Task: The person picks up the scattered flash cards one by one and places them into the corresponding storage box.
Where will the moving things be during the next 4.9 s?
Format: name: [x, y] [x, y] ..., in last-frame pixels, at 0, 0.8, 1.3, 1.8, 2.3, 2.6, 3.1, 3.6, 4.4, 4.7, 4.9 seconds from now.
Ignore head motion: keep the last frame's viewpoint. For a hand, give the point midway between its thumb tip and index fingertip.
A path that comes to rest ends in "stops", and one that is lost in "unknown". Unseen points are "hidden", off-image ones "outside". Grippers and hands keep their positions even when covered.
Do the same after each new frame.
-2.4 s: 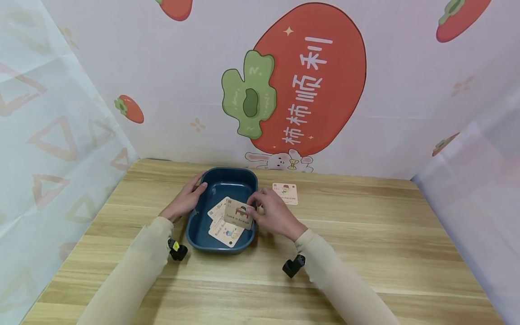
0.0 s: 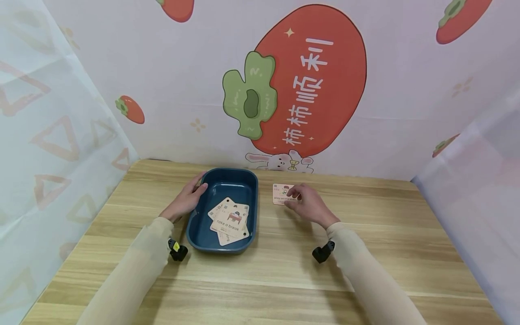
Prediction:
right hand: [286, 201] [290, 199] [290, 195] [290, 195] [291, 196] [293, 195] [298, 195] [299, 193] [300, 192] [300, 189] [299, 187]

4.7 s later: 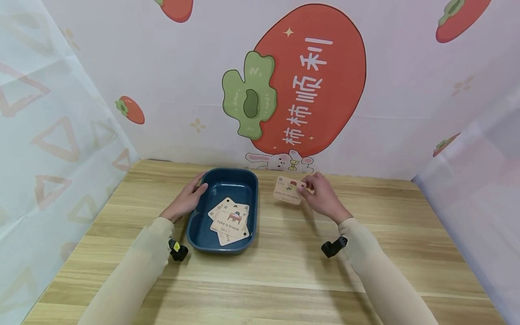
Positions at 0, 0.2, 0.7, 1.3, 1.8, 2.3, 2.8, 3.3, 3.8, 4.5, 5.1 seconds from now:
beige flash card with red and green picture: [289, 190] [288, 187] [287, 181] [285, 177] [275, 183] [263, 190] [251, 195] [241, 198] [238, 205] [239, 211] [240, 212]
right hand: [300, 189] [299, 187] [299, 182] [299, 179] [287, 183] [275, 190] [262, 194] [252, 198] [249, 204] [248, 210] [248, 212]

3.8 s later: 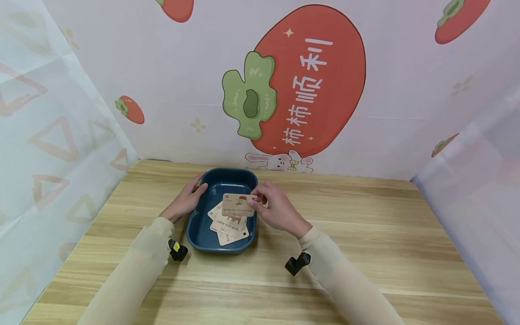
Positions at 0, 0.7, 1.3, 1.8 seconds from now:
beige flash card with red and green picture: [238, 205] [238, 211] [239, 212] [235, 222]

